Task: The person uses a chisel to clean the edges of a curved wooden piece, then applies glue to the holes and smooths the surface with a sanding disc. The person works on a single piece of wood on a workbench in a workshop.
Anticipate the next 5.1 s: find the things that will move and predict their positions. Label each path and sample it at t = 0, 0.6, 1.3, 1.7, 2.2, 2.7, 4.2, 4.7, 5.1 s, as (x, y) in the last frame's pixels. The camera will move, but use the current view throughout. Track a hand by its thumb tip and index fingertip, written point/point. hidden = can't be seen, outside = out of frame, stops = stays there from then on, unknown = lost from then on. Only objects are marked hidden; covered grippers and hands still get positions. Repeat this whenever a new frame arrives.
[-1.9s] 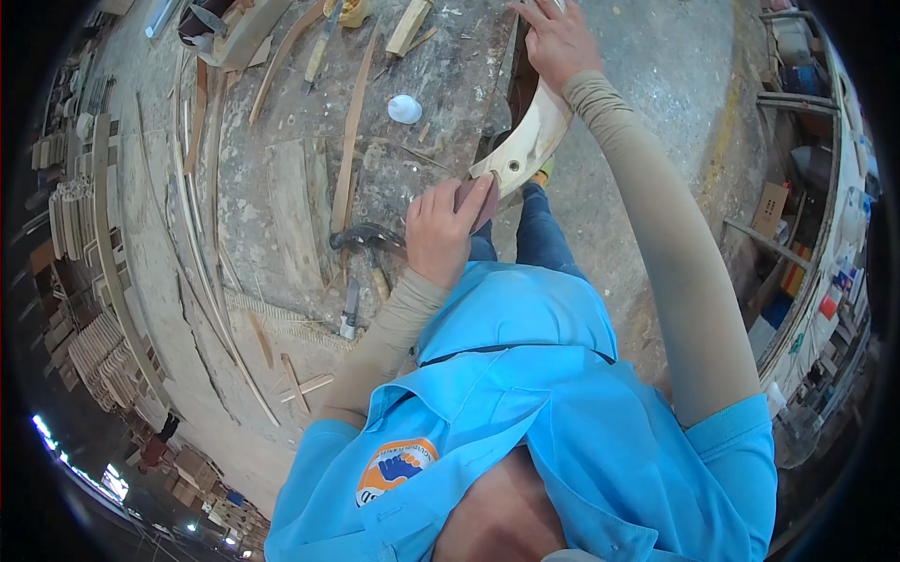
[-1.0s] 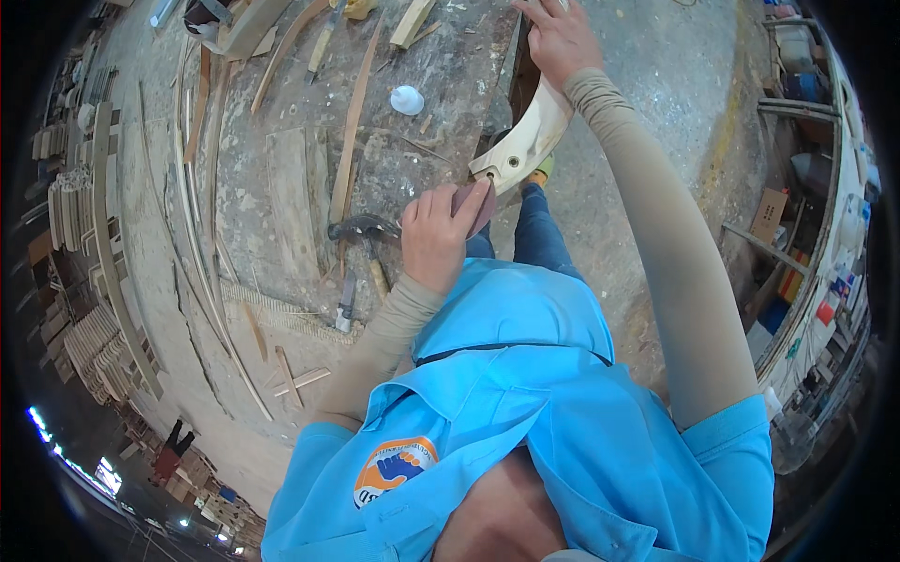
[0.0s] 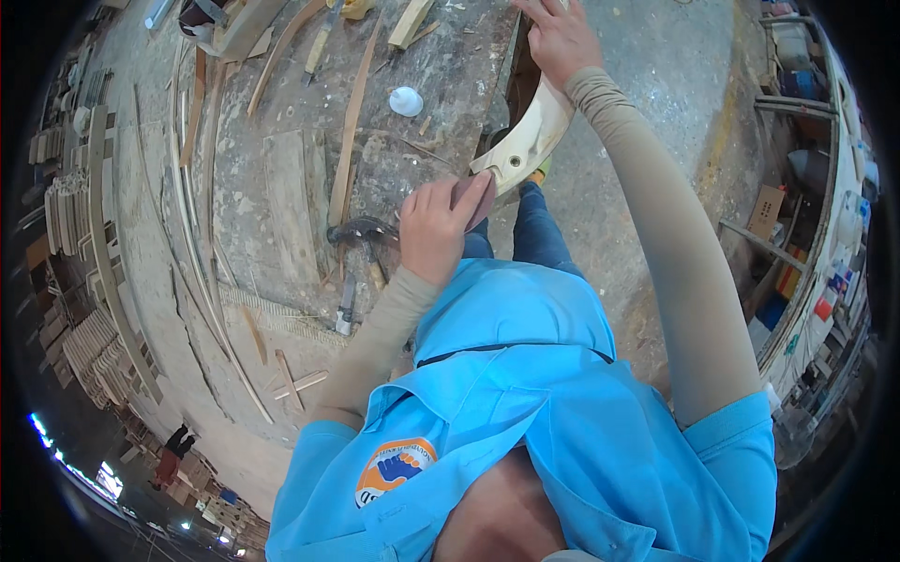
maroon sanding disc: (474, 201) (474, 209) (470, 202) (474, 200) (469, 204) (476, 198) (469, 178) (470, 175) (469, 187)
left hand: (459, 212)/(484, 174) (462, 220)/(485, 182) (456, 214)/(481, 175) (463, 214)/(485, 176) (456, 212)/(480, 176) (466, 211)/(488, 176) (482, 186)/(459, 176) (484, 179)/(461, 174) (479, 185)/(461, 177)

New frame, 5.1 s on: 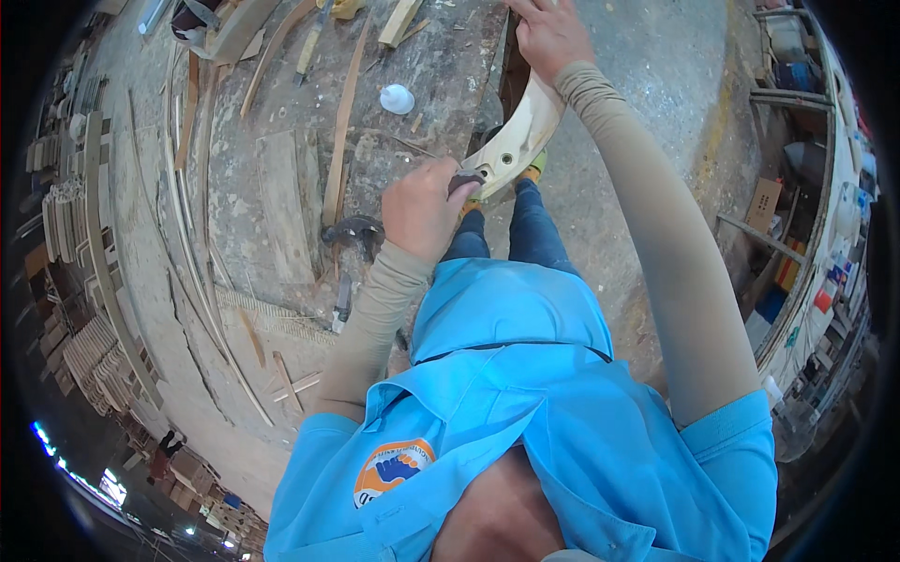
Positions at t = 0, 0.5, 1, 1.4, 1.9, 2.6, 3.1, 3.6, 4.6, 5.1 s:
maroon sanding disc: (461, 184) (438, 175) (457, 188) (457, 183) (440, 197) (459, 187) hidden hidden hidden hidden
left hand: (471, 181)/(453, 174) (455, 180)/(440, 171) (463, 187)/(468, 172) (461, 188)/(468, 174) (450, 197)/(452, 181) (460, 193)/(471, 179) (434, 212)/(472, 174) (424, 215)/(480, 174) (423, 213)/(480, 173) (440, 230)/(480, 170)

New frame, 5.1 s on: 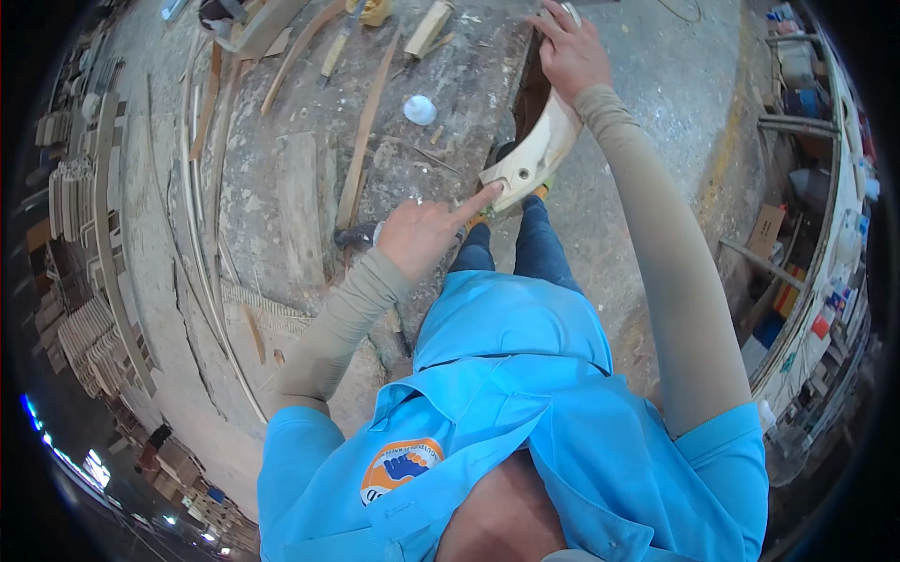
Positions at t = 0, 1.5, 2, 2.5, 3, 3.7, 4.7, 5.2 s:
maroon sanding disc: hidden (432, 184) (471, 185) (476, 181) (470, 181) (472, 186) (465, 187) (457, 188)
left hand: (452, 240)/(496, 185) (449, 192)/(440, 179) (489, 195)/(472, 182) (493, 193)/(466, 184) (492, 190)/(461, 184) (493, 196)/(462, 187) (491, 198)/(458, 189) (483, 199)/(451, 188)

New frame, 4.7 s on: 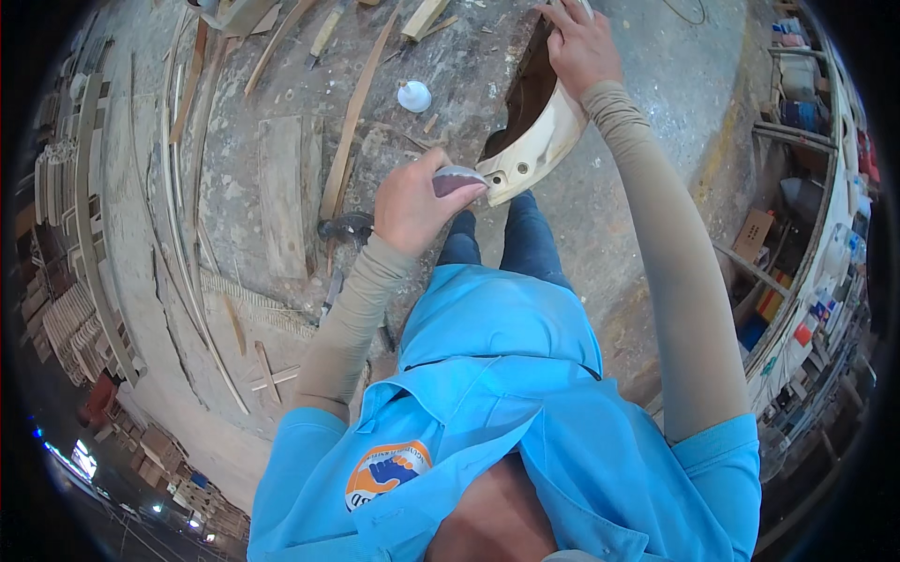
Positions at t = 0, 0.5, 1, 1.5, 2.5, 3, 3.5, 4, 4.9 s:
maroon sanding disc: (457, 180) (449, 181) (444, 183) (471, 194) (479, 202) (476, 212) (481, 208) (476, 213) (464, 218)
left hand: (484, 193)/(450, 181) (476, 194)/(442, 181) (470, 190)/(439, 178) (475, 195)/(468, 185) (466, 222)/(488, 187) (453, 224)/(496, 180) (460, 216)/(497, 178) (458, 226)/(491, 184) (448, 226)/(482, 185)

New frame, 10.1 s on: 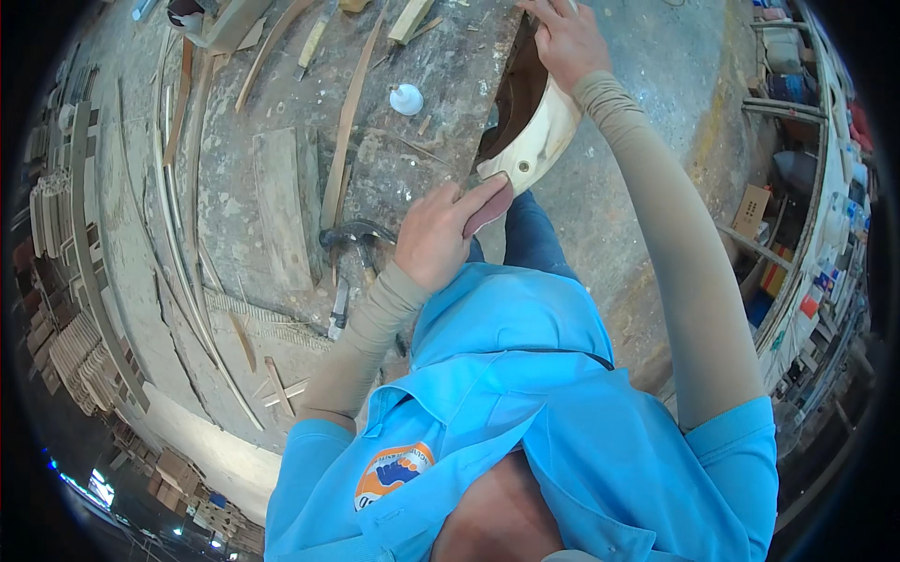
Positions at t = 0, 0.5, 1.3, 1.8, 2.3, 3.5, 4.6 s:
maroon sanding disc: (485, 205) (473, 209) (457, 187) (471, 195) (447, 182) (475, 175) (399, 175)
left hand: (469, 217)/(500, 178) (462, 220)/(498, 189) (462, 203)/(470, 164) (466, 209)/(471, 182) (458, 181)/(456, 159) (486, 180)/(462, 168) (413, 179)/(390, 168)

